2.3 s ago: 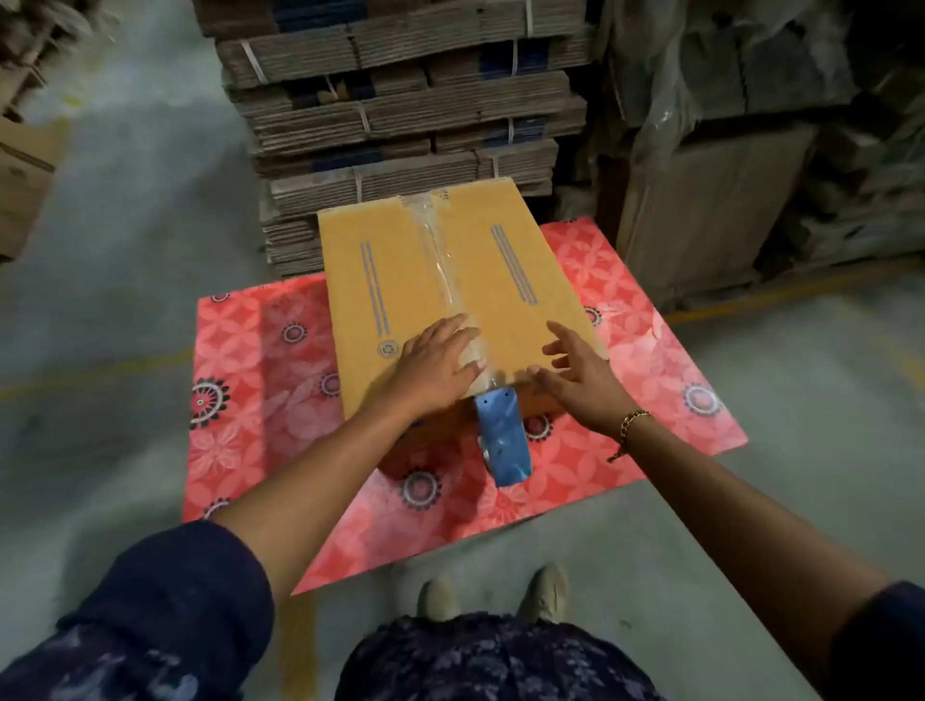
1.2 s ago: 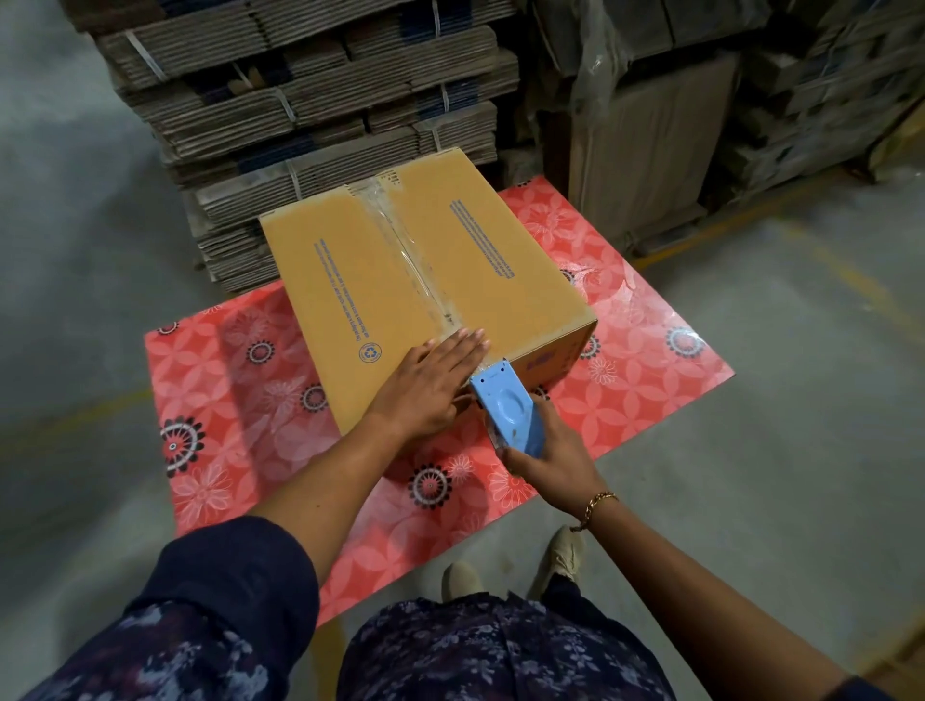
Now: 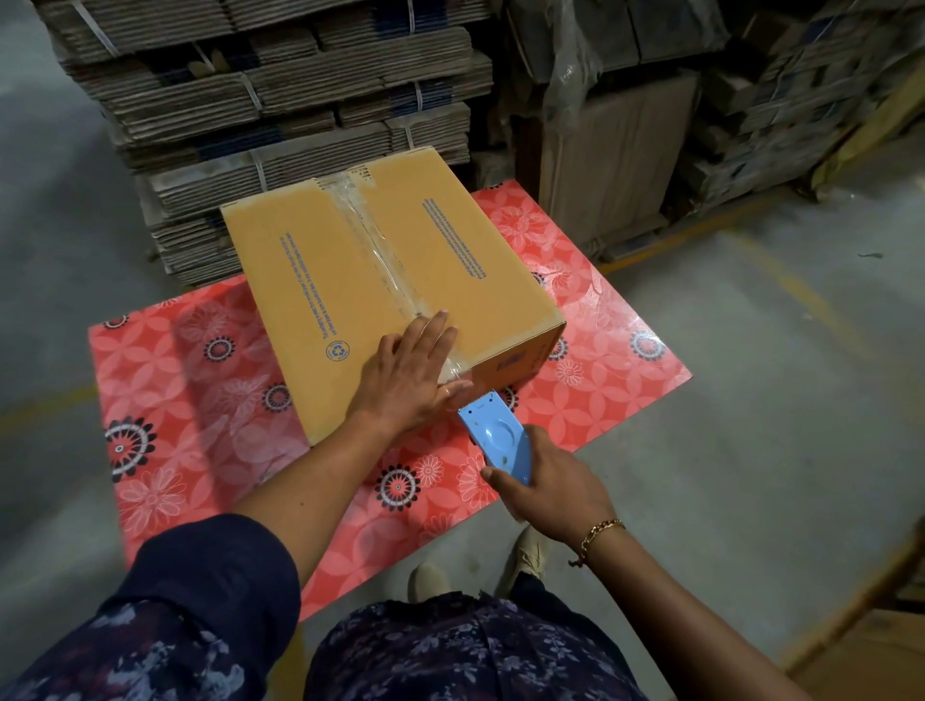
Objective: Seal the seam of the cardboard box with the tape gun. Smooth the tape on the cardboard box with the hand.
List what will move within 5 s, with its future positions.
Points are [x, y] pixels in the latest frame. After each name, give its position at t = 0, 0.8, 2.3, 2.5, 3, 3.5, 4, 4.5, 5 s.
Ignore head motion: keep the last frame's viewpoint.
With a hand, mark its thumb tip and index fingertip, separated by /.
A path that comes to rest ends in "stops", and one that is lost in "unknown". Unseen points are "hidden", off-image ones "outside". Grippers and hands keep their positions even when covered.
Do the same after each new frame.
blue tape gun with tape roll: [500, 441] [554, 475] [456, 456] stops
left hand: [464, 379]/[447, 333] [461, 376]/[448, 336] [457, 379]/[457, 347] [457, 386]/[470, 380] [447, 385]/[450, 389] [465, 389]/[438, 377] [440, 403]/[437, 343] [451, 378]/[424, 335] [462, 379]/[421, 337]
right hand: [486, 464]/[520, 433] [503, 443]/[530, 446] [474, 385]/[478, 391] [471, 384]/[476, 389] [469, 380]/[472, 386] [469, 381]/[472, 387] [504, 371]/[512, 341] [456, 377]/[443, 324] [466, 373]/[442, 326]

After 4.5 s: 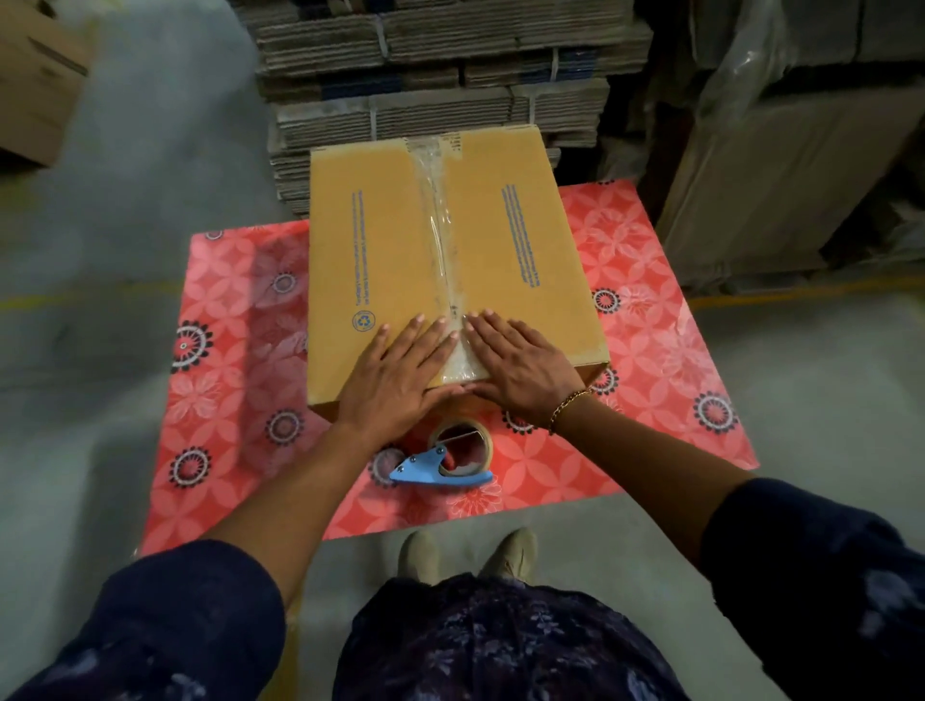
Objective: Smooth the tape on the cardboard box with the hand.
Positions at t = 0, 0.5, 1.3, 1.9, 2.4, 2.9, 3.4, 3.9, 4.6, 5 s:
brown cardboard box: [445, 260] [445, 260] [445, 260] [445, 260] [445, 260] [445, 260] [445, 260] [419, 262] [306, 258] [298, 267]
left hand: [458, 385]/[449, 331] [470, 388]/[447, 332] [467, 386]/[445, 336] [450, 413]/[453, 337] [445, 399]/[444, 333] [468, 384]/[447, 330] [428, 411]/[425, 327] [307, 321]/[280, 322] [239, 336]/[200, 313] [363, 339]/[349, 303]
right hand: [465, 384]/[473, 325] [481, 383]/[472, 327] [477, 388]/[471, 327] [489, 385]/[474, 331] [473, 385]/[472, 328] [476, 384]/[469, 326] [490, 367]/[487, 313] [508, 305]/[544, 318] [457, 315]/[467, 340] [463, 443]/[494, 467]

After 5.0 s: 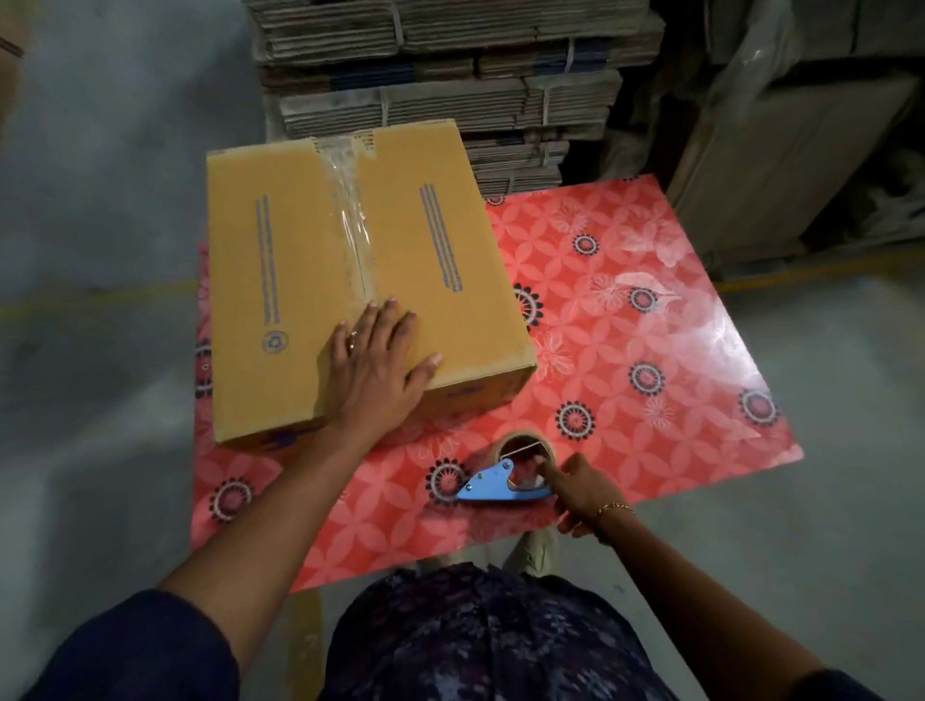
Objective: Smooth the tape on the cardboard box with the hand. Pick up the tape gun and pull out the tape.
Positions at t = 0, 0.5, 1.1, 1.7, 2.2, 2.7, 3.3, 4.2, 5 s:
blue tape gun with tape roll: [513, 473] [524, 411] [462, 265] [458, 237] [443, 232] [488, 302] [470, 313] stops
left hand: [433, 356]/[409, 318] [438, 342]/[435, 357] [460, 262]/[510, 273] [447, 240]/[505, 259] [445, 235]/[486, 246] [463, 307]/[472, 295] [453, 383]/[460, 362] [490, 400]/[487, 396] [498, 398]/[493, 399]
right hand: [532, 455]/[560, 476] [553, 391]/[544, 366] [586, 262]/[568, 274] [498, 331]/[497, 350] [512, 386]/[511, 415] [518, 410]/[516, 426] [512, 402]/[519, 422] [538, 395]/[521, 377] [530, 387]/[528, 391]

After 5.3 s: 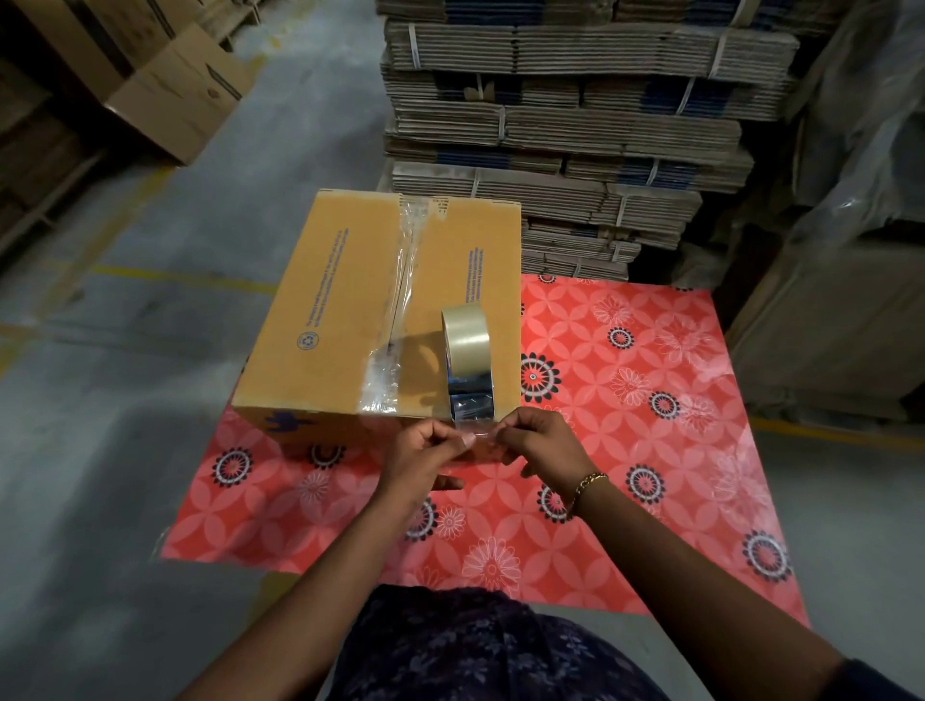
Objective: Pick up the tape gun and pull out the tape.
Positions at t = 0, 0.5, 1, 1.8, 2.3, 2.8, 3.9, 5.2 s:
brown cardboard box: [395, 304] [395, 304] [395, 304] [395, 304] [395, 304] [395, 304] [393, 302] [419, 296]
blue tape gun with tape roll: [468, 360] [468, 360] [468, 360] [468, 360] [468, 360] [468, 360] [579, 364] [677, 394]
left hand: [468, 439]/[462, 442] [473, 438]/[465, 439] [476, 438]/[443, 434] [471, 422]/[490, 444] [470, 421]/[483, 449] [470, 440]/[470, 465] [529, 366]/[522, 350] [539, 365]/[527, 370]
right hand: [501, 438]/[499, 443] [498, 444]/[497, 446] [483, 428]/[485, 443] [480, 418]/[482, 454] [478, 417]/[480, 451] [490, 437]/[489, 461] [563, 388]/[579, 378] [670, 407]/[669, 428]

